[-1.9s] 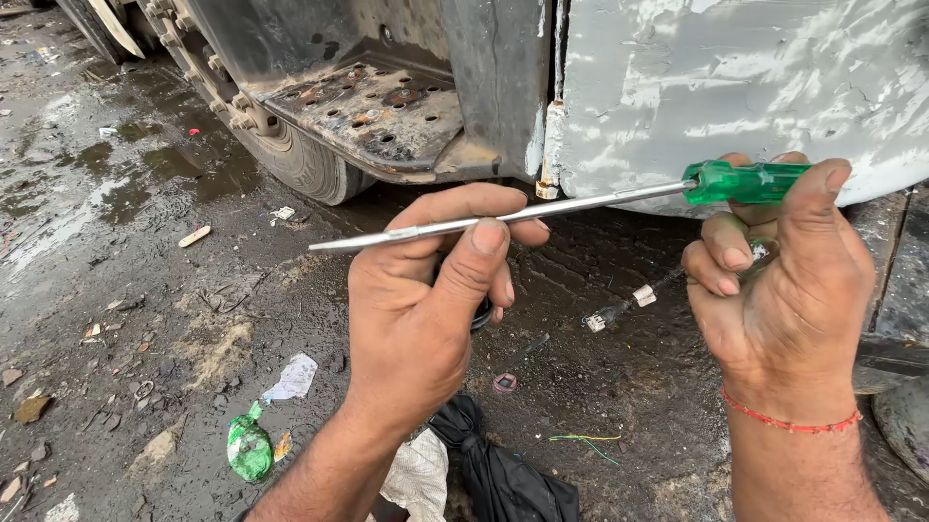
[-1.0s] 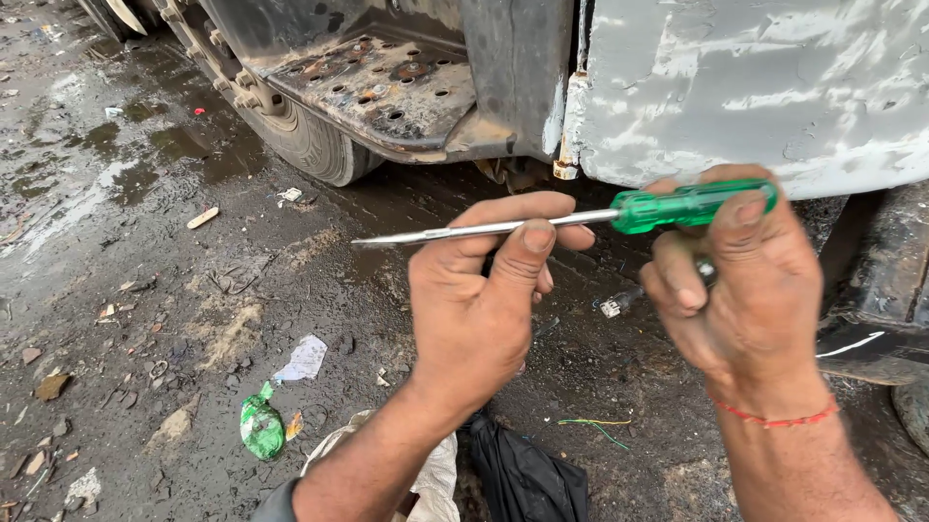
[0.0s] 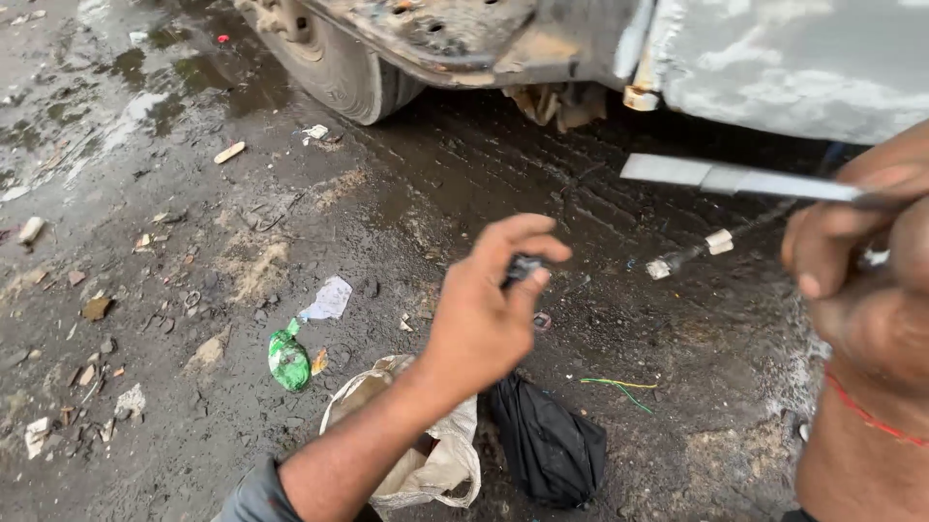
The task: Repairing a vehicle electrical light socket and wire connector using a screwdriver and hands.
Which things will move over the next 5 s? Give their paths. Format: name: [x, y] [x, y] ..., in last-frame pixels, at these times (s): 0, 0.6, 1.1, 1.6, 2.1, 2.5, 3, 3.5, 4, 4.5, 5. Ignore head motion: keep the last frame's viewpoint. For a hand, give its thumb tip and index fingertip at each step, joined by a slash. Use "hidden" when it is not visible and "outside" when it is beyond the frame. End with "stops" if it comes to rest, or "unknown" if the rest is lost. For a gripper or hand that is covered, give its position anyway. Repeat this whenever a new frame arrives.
green-handled flathead screwdriver: [835, 190] [792, 270] [751, 243] [680, 284] [670, 266] [687, 251] [718, 199] [728, 191] [729, 263] [746, 223] [740, 194]
round black bulb socket: [523, 268] [527, 272] [514, 245] [515, 240] [512, 241] [508, 244] [508, 247] [517, 246] [521, 244] [517, 247] [522, 258]
left hand: [540, 271]/[541, 221] [560, 279]/[553, 253] [489, 216]/[526, 230] [490, 216]/[520, 230] [488, 218]/[517, 224] [483, 218]/[515, 220] [484, 218]/[520, 226] [488, 214]/[526, 228] [492, 216]/[524, 225] [488, 215]/[526, 221] [497, 219]/[535, 231]
right hand: outside/[871, 200] [689, 269]/[688, 270] [660, 240]/[660, 245] [580, 270]/[598, 262] [577, 248]/[590, 250] [591, 241]/[597, 249] [634, 204]/[626, 231] [664, 212]/[643, 239] [620, 253]/[629, 260] [646, 225]/[639, 244] [676, 210]/[652, 224]

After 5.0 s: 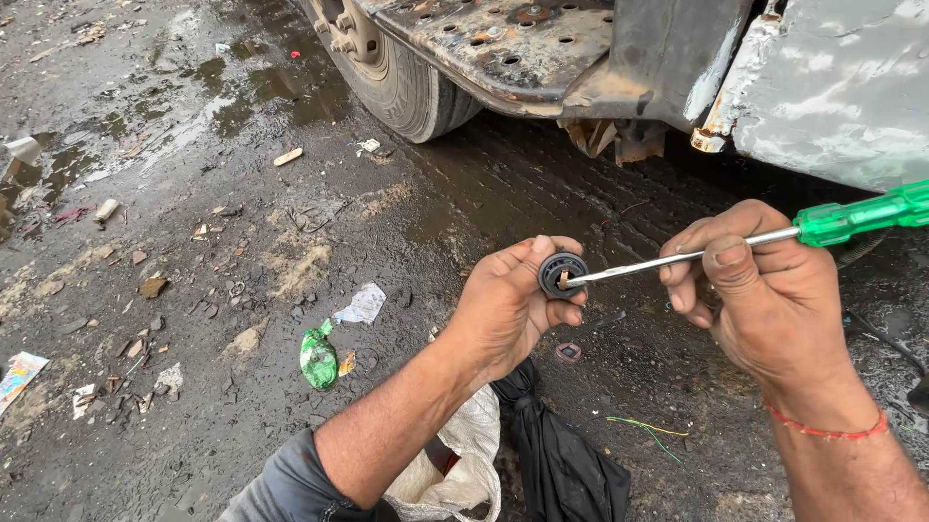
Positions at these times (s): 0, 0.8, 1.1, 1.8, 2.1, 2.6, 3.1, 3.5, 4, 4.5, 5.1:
green-handled flathead screwdriver: [793, 232] [820, 317] [780, 330] [760, 326] [784, 335] [799, 329] [802, 288] [816, 248] [830, 257] [811, 270] [799, 234]
bent copper contact strip: [563, 276] [569, 269] [573, 269] [584, 276] [570, 268] [575, 266] [567, 268] [559, 263] [562, 263] stops
right hand: [726, 242]/[699, 254] [717, 278]/[721, 283] [664, 294]/[683, 293] [647, 293]/[664, 289] [671, 288]/[684, 286] [671, 293]/[690, 289] [681, 282]/[680, 275] [724, 252]/[707, 263] [735, 260]/[718, 263] [705, 258]/[693, 265] [742, 227]/[715, 254]

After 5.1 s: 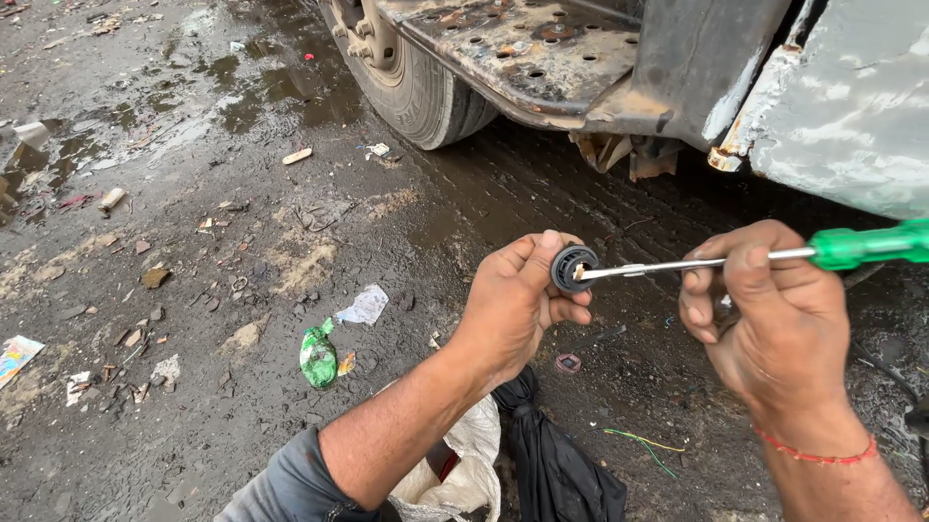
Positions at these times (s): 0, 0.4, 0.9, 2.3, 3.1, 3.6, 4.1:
green-handled flathead screwdriver: [806, 252] [811, 252] [821, 261] [865, 358] [884, 331] [850, 327] [865, 287]
round black bulb socket: [573, 268] [585, 283] [580, 275] [576, 259] [580, 275] [589, 273] [602, 262]
bent copper contact strip: [578, 270] [590, 292] [588, 279] [579, 262] [583, 278] [593, 278] hidden
small glass light bulb: hidden [727, 301] [733, 303] hidden hidden hidden [758, 313]
left hand: [547, 233]/[579, 254] [566, 239]/[591, 265] [562, 239]/[577, 269] [546, 228]/[579, 230] [554, 242]/[583, 244] [559, 247]/[588, 249] [582, 264]/[591, 234]
right hand: [751, 244]/[723, 268] [775, 262]/[725, 281] [763, 266]/[726, 280] [748, 323]/[753, 299] [787, 298]/[780, 270] [747, 291]/[748, 273] [781, 269]/[775, 255]

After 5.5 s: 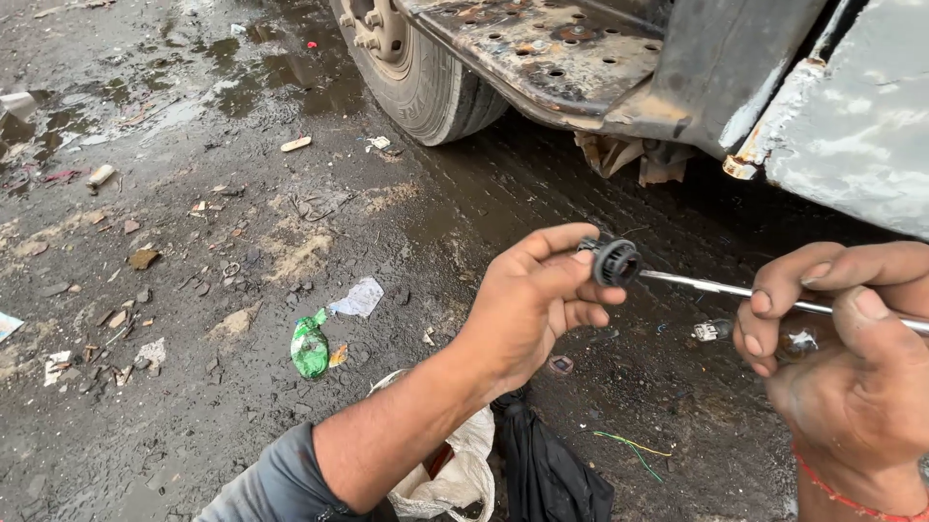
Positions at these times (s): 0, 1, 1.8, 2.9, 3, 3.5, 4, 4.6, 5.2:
green-handled flathead screwdriver: [813, 306] [877, 354] [885, 303] [826, 262] [824, 264] [779, 310] [779, 354] [833, 301] [826, 295]
round black bulb socket: [613, 262] [618, 271] [608, 277] [609, 272] [614, 274] [612, 271] [607, 266] [591, 300] [599, 311]
bent copper contact strip: hidden [620, 275] [612, 277] [608, 281] [621, 296] [622, 285] [632, 279] [669, 280] [668, 301]
small glass light bulb: [801, 341] hidden [760, 333] [752, 318] [751, 322] hidden hidden hidden hidden
left hand: [587, 258]/[592, 235] [587, 263]/[614, 244] [587, 265]/[618, 258] [587, 259]/[616, 248] [588, 259]/[619, 248] [578, 261]/[605, 246] [583, 260]/[592, 244] [647, 300]/[646, 258] [654, 310]/[658, 293]
right hand: [854, 297]/[826, 297] [781, 307]/[773, 292] [810, 287]/[766, 284] [795, 239]/[721, 271] [788, 241]/[709, 280] [659, 310]/[650, 295] [638, 299]/[649, 287] [695, 289]/[684, 284] [684, 303]/[673, 318]

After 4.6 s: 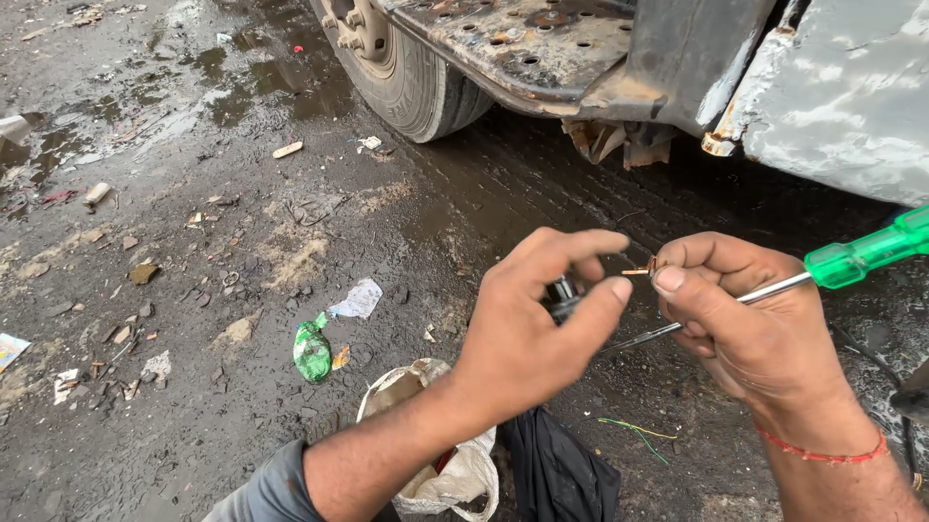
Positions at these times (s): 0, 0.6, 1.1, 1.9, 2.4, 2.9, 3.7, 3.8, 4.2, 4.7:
green-handled flathead screwdriver: [806, 277] [799, 271] [797, 267] [794, 307] [792, 329] [813, 323] [783, 417] [760, 425] [709, 438] [666, 435]
round black bulb socket: [562, 296] [570, 307] [577, 317] [576, 315] [576, 314] [583, 301] [594, 299] [595, 300] [599, 304] [608, 303]
bent copper contact strip: [643, 268] [641, 290] [639, 294] [633, 301] [635, 296] [638, 279] [633, 305] [632, 304] [618, 312] [616, 310]
small glass light bulb: hidden hidden hidden hidden [717, 323] [740, 313] hidden hidden hidden hidden
left hand: [615, 291]/[613, 249] [623, 302]/[622, 284] [619, 306]/[621, 292] [618, 311]/[617, 295] [622, 310]/[617, 296] [580, 272]/[605, 266] [583, 262]/[606, 271] [583, 264]/[605, 274] [586, 269]/[604, 280] [591, 278]/[609, 279]
right hand: [669, 276]/[658, 271] [661, 291]/[652, 307] [659, 300]/[656, 309] [643, 322]/[644, 320] [644, 327]/[636, 288] [659, 295]/[658, 272] [659, 332]/[659, 298] [655, 334]/[658, 299] [640, 344]/[639, 312] [633, 344]/[647, 321]

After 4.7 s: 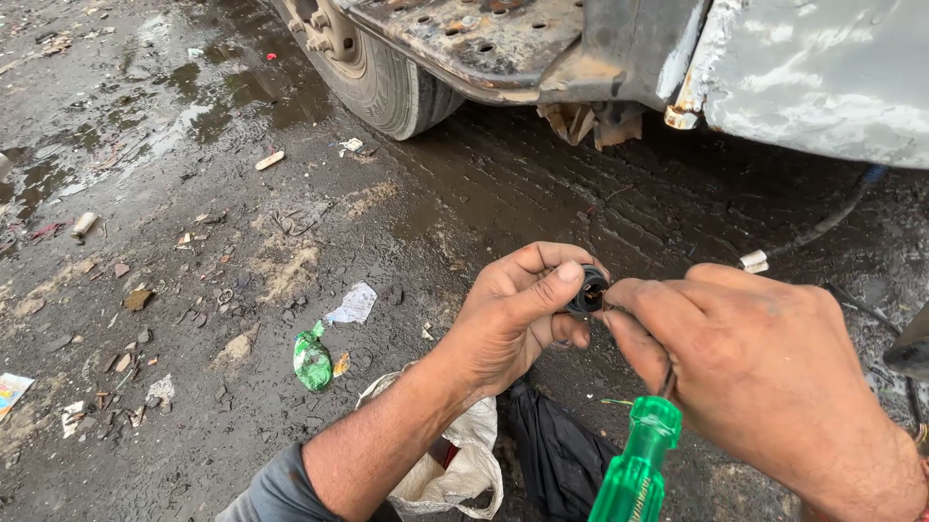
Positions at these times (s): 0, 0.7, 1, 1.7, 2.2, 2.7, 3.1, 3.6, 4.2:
green-handled flathead screwdriver: [655, 421] [701, 416] [710, 423] [686, 428] [666, 426] [655, 416] [744, 404] [701, 400] [661, 399]
left hand: [567, 266]/[588, 264] [569, 265]/[592, 264] [553, 251]/[586, 261] [559, 258]/[589, 269] [570, 272]/[594, 270] [572, 278]/[593, 264] [572, 282]/[593, 260] [566, 272]/[585, 253] [571, 279]/[587, 262]
right hand: [615, 330]/[629, 305] [628, 323]/[629, 293] [635, 323]/[633, 293] [634, 334]/[636, 297] [625, 335]/[630, 300] [661, 357]/[646, 340] [616, 327]/[630, 315] [625, 326]/[631, 295] [624, 332]/[630, 302]

